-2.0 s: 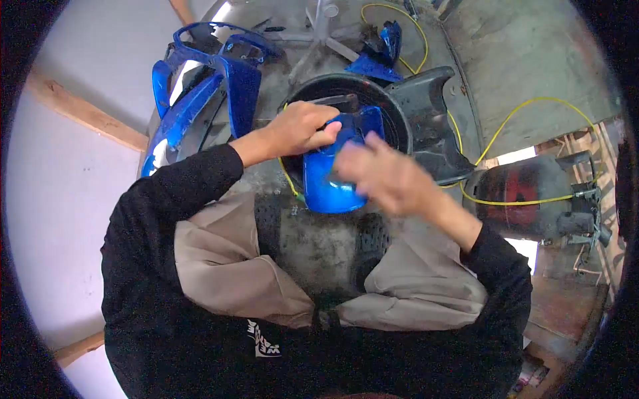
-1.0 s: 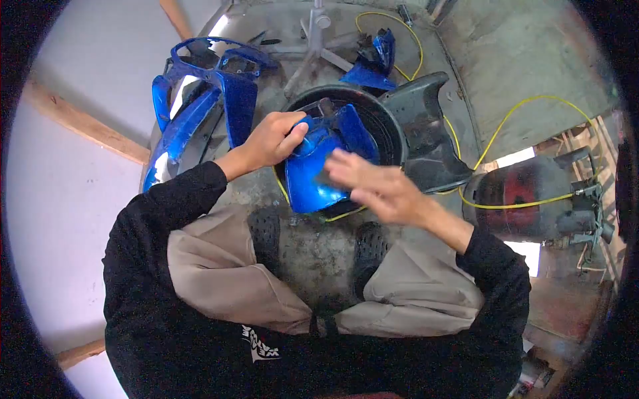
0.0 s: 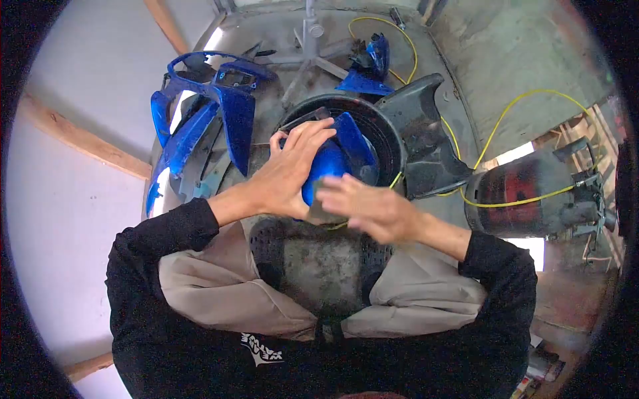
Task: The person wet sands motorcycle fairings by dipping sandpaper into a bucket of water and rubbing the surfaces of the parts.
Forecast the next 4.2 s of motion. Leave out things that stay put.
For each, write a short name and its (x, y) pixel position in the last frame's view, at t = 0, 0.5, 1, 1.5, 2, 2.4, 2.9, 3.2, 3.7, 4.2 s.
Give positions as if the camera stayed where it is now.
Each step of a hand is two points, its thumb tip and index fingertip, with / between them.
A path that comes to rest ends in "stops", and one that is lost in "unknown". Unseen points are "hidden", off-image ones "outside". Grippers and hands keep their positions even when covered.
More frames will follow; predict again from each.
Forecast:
blue motorcycle front fender: (329, 164) (321, 162) (323, 173) (316, 174) (313, 173) (311, 172) (317, 176) (321, 175) stops
dark gray sandpaper piece: (319, 202) (325, 190) (316, 221) (307, 215) (310, 221) (318, 180) (327, 185) (325, 197) (335, 176) (330, 186)
left hand: (326, 218)/(332, 131) (322, 220)/(327, 131) (298, 240)/(340, 147) (296, 238)/(337, 150) (300, 235)/(334, 151) (303, 235)/(321, 144) (304, 232)/(327, 150) (305, 236)/(327, 155) (305, 233)/(324, 150) (311, 238)/(330, 155)
right hand: (350, 220)/(324, 200) (349, 209)/(331, 189) (340, 229)/(318, 217) (331, 232)/(312, 216) (337, 234)/(314, 222) (343, 198)/(326, 180) (349, 208)/(333, 188) (345, 226)/(329, 206) (352, 202)/(337, 180) (352, 202)/(336, 183)

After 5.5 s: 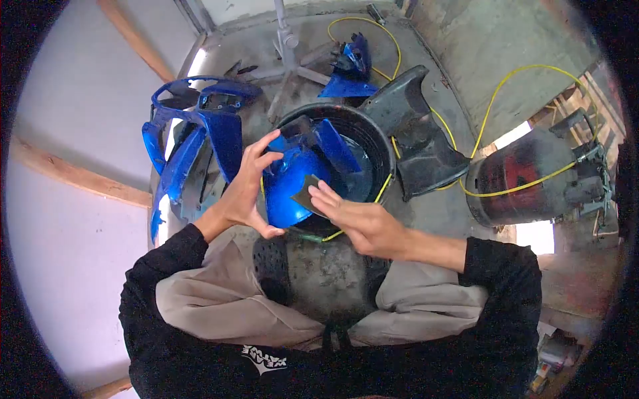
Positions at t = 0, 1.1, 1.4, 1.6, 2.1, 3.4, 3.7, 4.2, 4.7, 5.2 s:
blue motorcycle front fender: (303, 170) (296, 179) (290, 174) (290, 181) (291, 183) (292, 193) (296, 194) (294, 191) (299, 198) (298, 195)
dark gray sandpaper piece: (308, 196) (282, 234) (282, 196) (287, 230) (294, 191) (297, 187) (303, 197) (297, 193) (298, 214) (311, 187)
left hand: (284, 233)/(282, 154) (279, 235)/(280, 155) (282, 237)/(280, 157) (282, 239)/(281, 161) (285, 241)/(286, 165) (290, 248)/(294, 172) (292, 249)/(300, 176) (291, 246)/(296, 173) (296, 255)/(304, 180) (296, 249)/(300, 177)
right hand: (340, 218)/(314, 196) (331, 229)/(286, 232) (329, 206)/(290, 199) (338, 236)/(289, 235) (338, 218)/(298, 200) (324, 199)/(298, 184) (331, 209)/(311, 200) (339, 212)/(304, 197) (326, 220)/(304, 209) (345, 200)/(316, 191)

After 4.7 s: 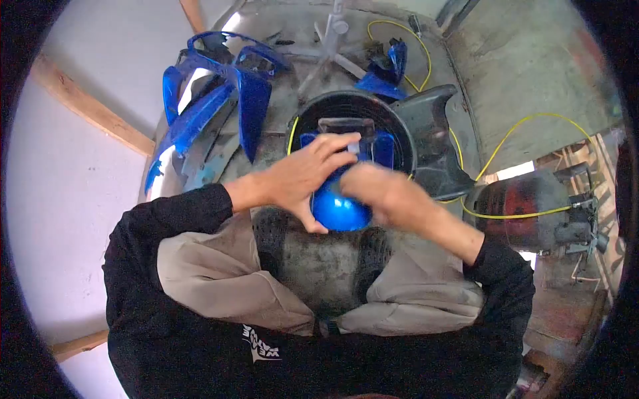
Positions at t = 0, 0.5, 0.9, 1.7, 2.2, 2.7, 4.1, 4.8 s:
blue motorcycle front fender: (341, 172) (341, 169) (345, 172) (339, 167) (340, 166) (340, 161) (333, 156) (340, 160)
dark gray sandpaper piece: (338, 187) (355, 165) (330, 204) (340, 175) (354, 154) (330, 189) (332, 153) (334, 180)
left hand: (322, 229)/(354, 155) (322, 223)/(351, 151) (320, 227)/(351, 158) (317, 222)/(344, 149) (320, 220)/(347, 146) (320, 221)/(347, 142) (318, 211)/(335, 133) (320, 223)/(344, 147)
right hand: (365, 198)/(348, 183) (383, 184)/(360, 168) (366, 219)/(341, 208) (370, 189)/(346, 175) (375, 171)/(357, 155) (358, 201)/(335, 189) (362, 170)/(340, 157) (360, 188)/(345, 178)

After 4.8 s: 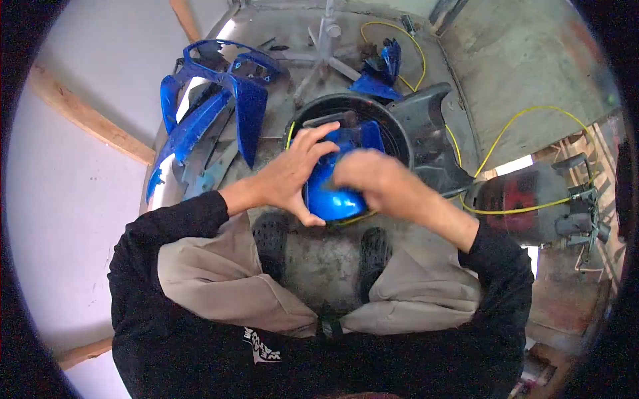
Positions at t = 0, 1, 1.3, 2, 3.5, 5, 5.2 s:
dark gray sandpaper piece: (330, 183) (325, 198) (321, 200) (328, 179) (328, 171) (319, 193) (314, 196)
left hand: (319, 226)/(339, 150) (318, 221)/(337, 148) (317, 221)/(335, 146) (319, 219)/(334, 143) (318, 216)/(332, 139) stops
right hand: (356, 190)/(341, 181) (362, 205)/(338, 199) (359, 203)/(334, 198) (360, 184)/(336, 177) (359, 176)/(337, 169) (363, 189)/(332, 179) (352, 201)/(326, 195)

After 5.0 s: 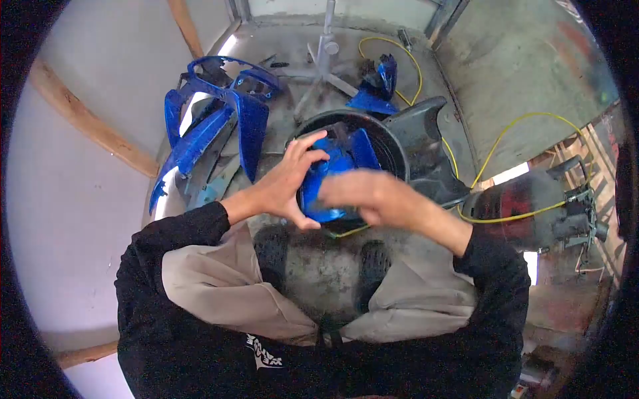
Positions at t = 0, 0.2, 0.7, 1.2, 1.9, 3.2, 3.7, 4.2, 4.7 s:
blue motorcycle front fender: (333, 168) (334, 167) (330, 171) (337, 169) (331, 175) (331, 171) (386, 142) stops
dark gray sandpaper piece: (318, 204) (313, 207) (338, 168) (383, 168) (329, 162) (281, 117) (288, 113) (358, 143) (321, 107)
left hand: (316, 230)/(329, 156) (314, 226)/(327, 156) (315, 228)/(326, 156) (311, 222)/(331, 145) (326, 181)/(321, 138) (268, 117)/(256, 112) (277, 122)/(279, 112) (353, 138)/(354, 132) (314, 100)/(303, 96)
right hand: (359, 200)/(330, 191) (349, 212)/(325, 206) (368, 189)/(342, 176) (395, 160)/(390, 154) (322, 150)/(321, 147) (327, 141)/(339, 134) (407, 131)/(415, 143) (404, 133)/(422, 97) (358, 67)/(378, 82)

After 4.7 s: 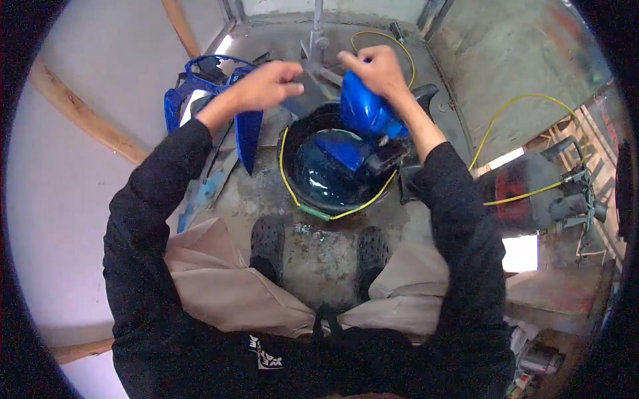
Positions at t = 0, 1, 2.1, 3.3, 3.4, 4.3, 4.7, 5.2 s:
blue motorcycle front fender: (369, 128) (371, 156) (375, 153) (356, 131) (355, 134) (348, 132) (360, 132) (363, 143)
dark gray sandpaper piece: (308, 95) (348, 112) (290, 120) (333, 125) (338, 132) (379, 160) (386, 160) (393, 158)
left hand: (300, 88)/(291, 85) (344, 112)/(334, 116) (284, 124)/(283, 118) (330, 144)/(331, 128) (337, 148)/(340, 132) (371, 178)/(379, 159) (373, 177)/(385, 159) (381, 176)/(393, 156)
right hand: (340, 56)/(361, 69) (414, 100)/(408, 130) (452, 104)/(442, 137) (446, 164)/(421, 177) (440, 174)/(414, 184) (385, 189)/(391, 187) (395, 190)/(394, 189) (417, 165)/(419, 170)

